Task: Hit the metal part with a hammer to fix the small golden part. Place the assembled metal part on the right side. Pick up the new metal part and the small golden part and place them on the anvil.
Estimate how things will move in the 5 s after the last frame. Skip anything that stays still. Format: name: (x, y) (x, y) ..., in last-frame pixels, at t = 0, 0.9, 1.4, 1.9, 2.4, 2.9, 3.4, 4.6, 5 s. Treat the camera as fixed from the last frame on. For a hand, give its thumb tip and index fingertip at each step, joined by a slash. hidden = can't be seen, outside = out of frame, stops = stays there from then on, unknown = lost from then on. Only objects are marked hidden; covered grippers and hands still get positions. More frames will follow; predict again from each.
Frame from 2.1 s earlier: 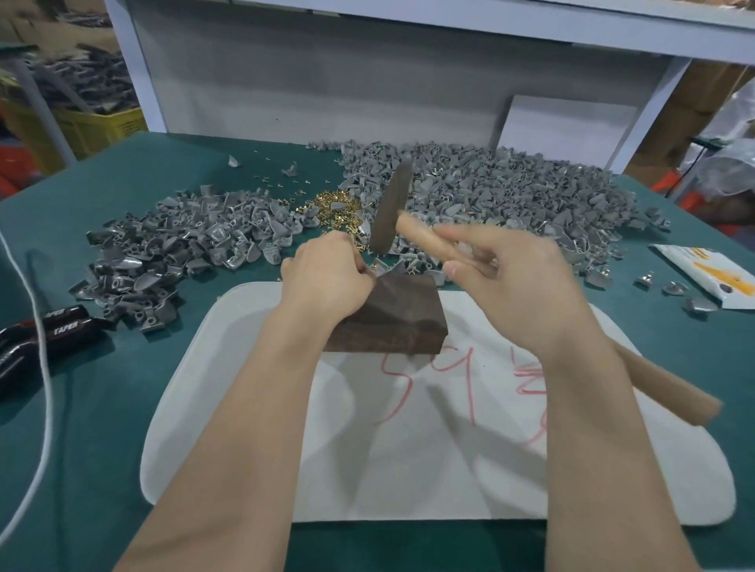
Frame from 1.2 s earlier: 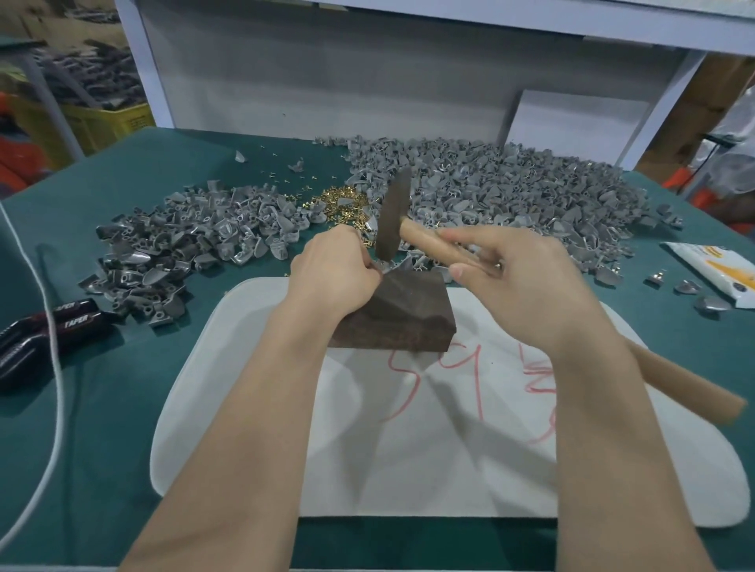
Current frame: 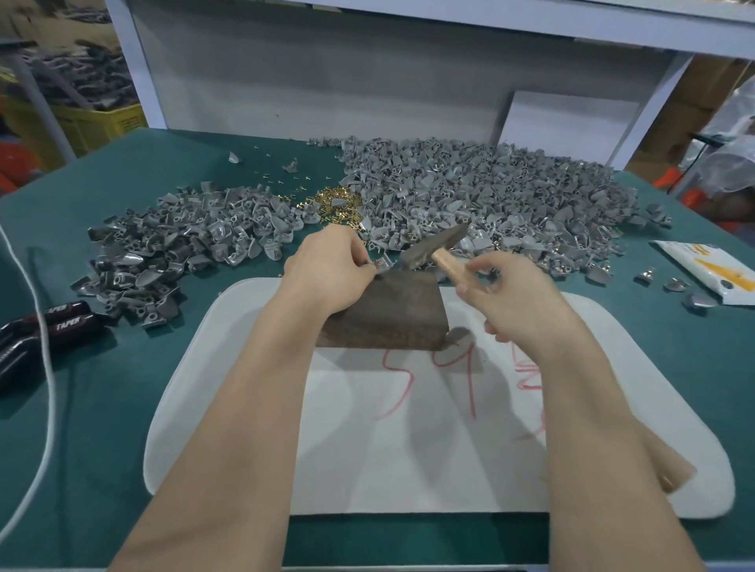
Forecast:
wooden-handled hammer: (458, 272) (546, 381) (546, 381) (546, 381) (546, 381) (546, 381) (546, 381) (451, 284) (436, 224)
small grey metal part: (383, 265) (389, 270) (393, 268) (404, 261) (398, 266) (401, 274) (396, 273) (400, 277) (376, 265)
left hand: (372, 264)/(369, 273) (393, 276)/(387, 273) (393, 270)/(388, 272) (398, 271)/(399, 268) (394, 267)/(393, 268) (394, 274)/(391, 272) (397, 274)/(390, 273) (389, 271)/(387, 273) (374, 261)/(362, 261)
right hand: (459, 281)/(459, 267) (398, 267)/(394, 267) (406, 264)/(402, 264) (425, 269)/(401, 265) (399, 275)/(395, 269) (409, 268)/(403, 269) (405, 265)/(398, 267) (452, 299)/(463, 316) (442, 239)/(427, 192)

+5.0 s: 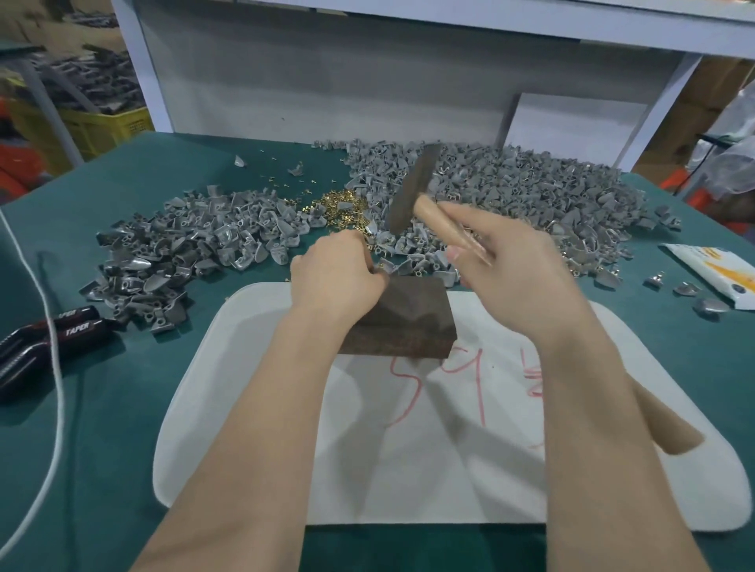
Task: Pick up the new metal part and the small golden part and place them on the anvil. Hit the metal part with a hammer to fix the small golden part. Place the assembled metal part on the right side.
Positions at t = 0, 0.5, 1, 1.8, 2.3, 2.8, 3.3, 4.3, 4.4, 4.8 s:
wooden-handled hammer: (453, 236) (465, 243) (459, 251) (464, 247) (462, 241) (449, 273) (462, 278) (529, 367) stops
small grey metal part: (383, 270) (396, 281) (394, 283) (392, 281) (392, 282) (391, 284) (396, 271) (371, 215) hidden hidden
left hand: (381, 266)/(369, 266) (387, 285)/(382, 284) (390, 284)/(379, 283) (386, 282)/(378, 289) (386, 282)/(377, 292) (389, 280)/(370, 279) (390, 270)/(380, 274) (231, 191)/(229, 181) (217, 197)/(213, 186) (228, 193)/(223, 182)
right hand: (451, 244)/(436, 197) (460, 250)/(439, 204) (455, 258)/(432, 211) (460, 254)/(436, 205) (457, 257)/(433, 206) (443, 282)/(411, 235) (455, 270)/(454, 278) (377, 215)/(368, 197) (328, 234)/(311, 225) (283, 245)/(281, 251)

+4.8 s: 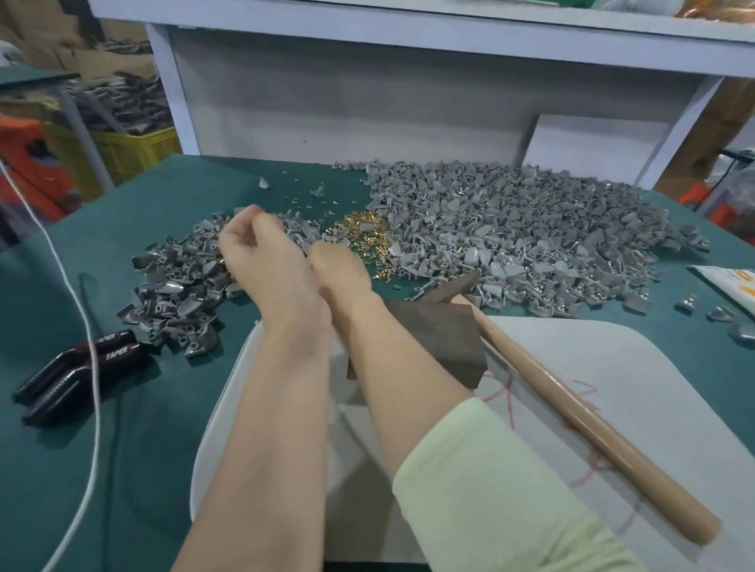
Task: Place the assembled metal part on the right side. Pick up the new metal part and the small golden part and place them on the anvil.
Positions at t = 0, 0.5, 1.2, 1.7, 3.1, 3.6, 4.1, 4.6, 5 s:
small grey metal part: hidden (432, 259) (285, 195) (325, 198) (429, 297) (427, 297) (427, 301) stops
left hand: (264, 223)/(259, 211) (435, 276)/(441, 252) (268, 200)/(256, 188) (309, 200)/(304, 186) (420, 308)/(428, 298) (422, 306)/(426, 303) stops
right hand: (312, 270)/(309, 275) (423, 261)/(430, 277) (316, 277)/(316, 271) (318, 274)/(315, 273) (443, 293)/(427, 284) (442, 297)/(421, 286) (428, 297)/(427, 300) (432, 294)/(429, 299) (427, 300)/(427, 302)

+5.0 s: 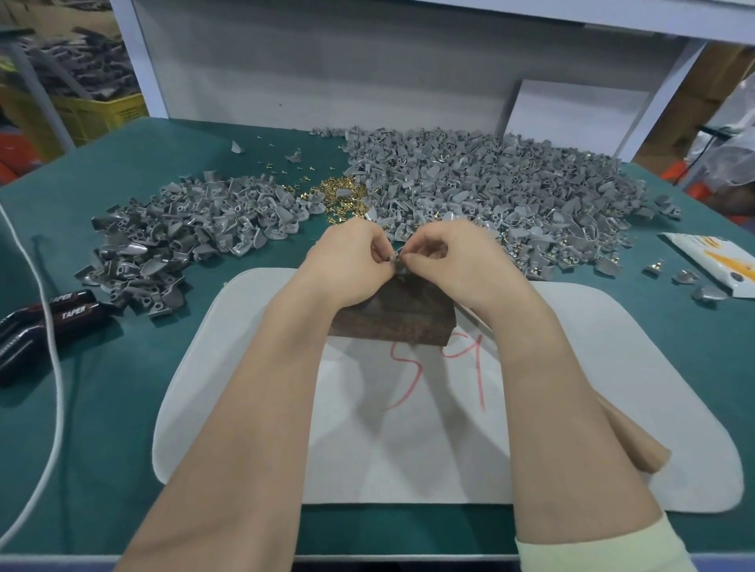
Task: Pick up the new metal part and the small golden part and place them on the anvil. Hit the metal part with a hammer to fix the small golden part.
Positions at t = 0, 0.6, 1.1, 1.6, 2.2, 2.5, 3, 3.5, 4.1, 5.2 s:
wooden-handled hammer: (613, 419) (613, 419) (613, 419) (613, 419) (459, 276) (483, 209) (468, 222) (452, 237) (462, 207) (457, 226)
left hand: (398, 262)/(395, 260) (399, 261)/(397, 260) (394, 262)/(395, 261) (393, 260)/(394, 262) (398, 265)/(392, 266) (388, 260)/(376, 266) (388, 257)/(374, 262) (386, 261)/(369, 265) stops
right hand: (399, 259)/(399, 261) (397, 257)/(400, 261) (396, 260)/(398, 260) (411, 256)/(405, 251) (457, 293)/(472, 304) (474, 224)/(464, 200) (458, 237)/(442, 203) (448, 247)/(423, 212) (461, 221)/(444, 179) (450, 237)/(426, 199)

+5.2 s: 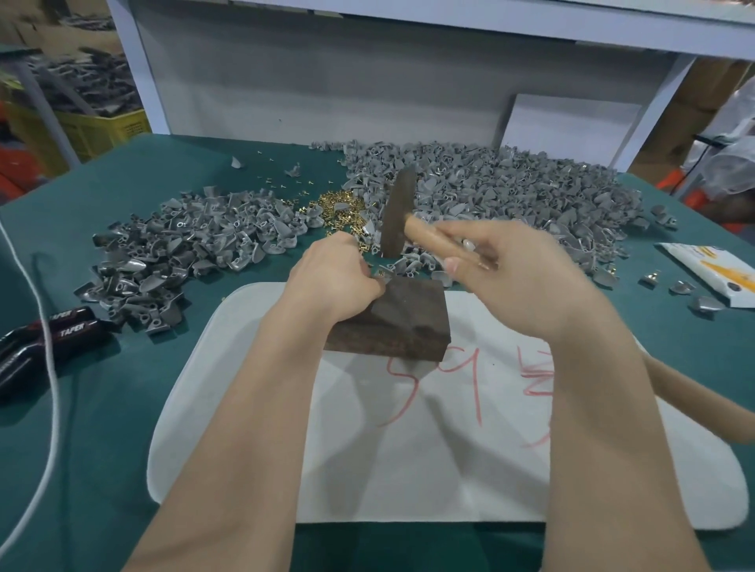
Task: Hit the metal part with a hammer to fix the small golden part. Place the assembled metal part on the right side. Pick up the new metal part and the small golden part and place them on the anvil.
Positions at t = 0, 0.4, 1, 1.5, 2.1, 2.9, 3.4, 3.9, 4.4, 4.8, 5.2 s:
wooden-handled hammer: (446, 246) (448, 246) (469, 251) (459, 302) (588, 410) (588, 410) (588, 410) (588, 410) (513, 355) (593, 418) (593, 418)
small grey metal part: (383, 277) (383, 277) (388, 276) (399, 273) (396, 272) (400, 277) stops
left hand: (378, 277)/(361, 282) (376, 279)/(360, 286) (383, 275)/(367, 294) (388, 272)/(386, 273) (395, 282)/(394, 277) (404, 279)/(392, 284) (394, 277)/(391, 276) stops
right hand: (445, 252)/(420, 215) (446, 251)/(422, 215) (457, 238)/(455, 248) (443, 283)/(440, 291) (402, 267)/(394, 268) (404, 271)/(397, 274) (402, 267)/(397, 271) (400, 271)/(394, 270) (456, 313)/(470, 319) (410, 266)/(403, 266) (404, 270)/(395, 270)

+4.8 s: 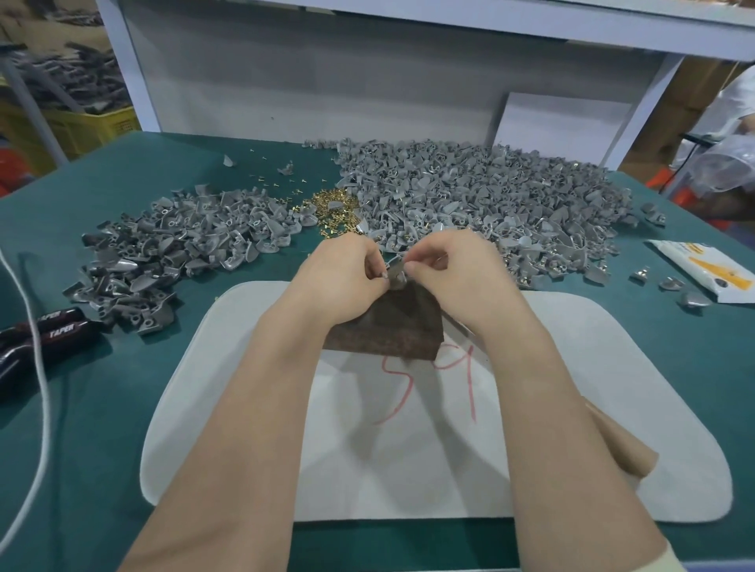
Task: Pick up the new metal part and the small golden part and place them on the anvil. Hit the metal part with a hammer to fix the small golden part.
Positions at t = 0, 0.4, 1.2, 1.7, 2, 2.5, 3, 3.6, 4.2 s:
wooden-handled hammer: (602, 425) (602, 425) (602, 425) (602, 425) (602, 425) (602, 425) (450, 294) (451, 220) (434, 253)
small grey metal part: (396, 274) (392, 276) (392, 276) (390, 274) (392, 276) (394, 277) (396, 279) (378, 273) (377, 275)
left hand: (386, 274)/(384, 275) (387, 275)/(385, 275) (401, 275)/(385, 275) (385, 277)/(386, 277) (391, 275)/(385, 276) (394, 275)/(385, 277) (384, 278)/(380, 280) (375, 268)/(358, 276) (377, 272)/(358, 270)
right hand: (405, 264)/(397, 264) (398, 268)/(389, 268) (398, 265)/(393, 265) (404, 265)/(395, 255) (401, 268)/(385, 270) (397, 266)/(391, 268) (446, 305)/(454, 312) (443, 232)/(427, 187) (427, 260)/(405, 223)

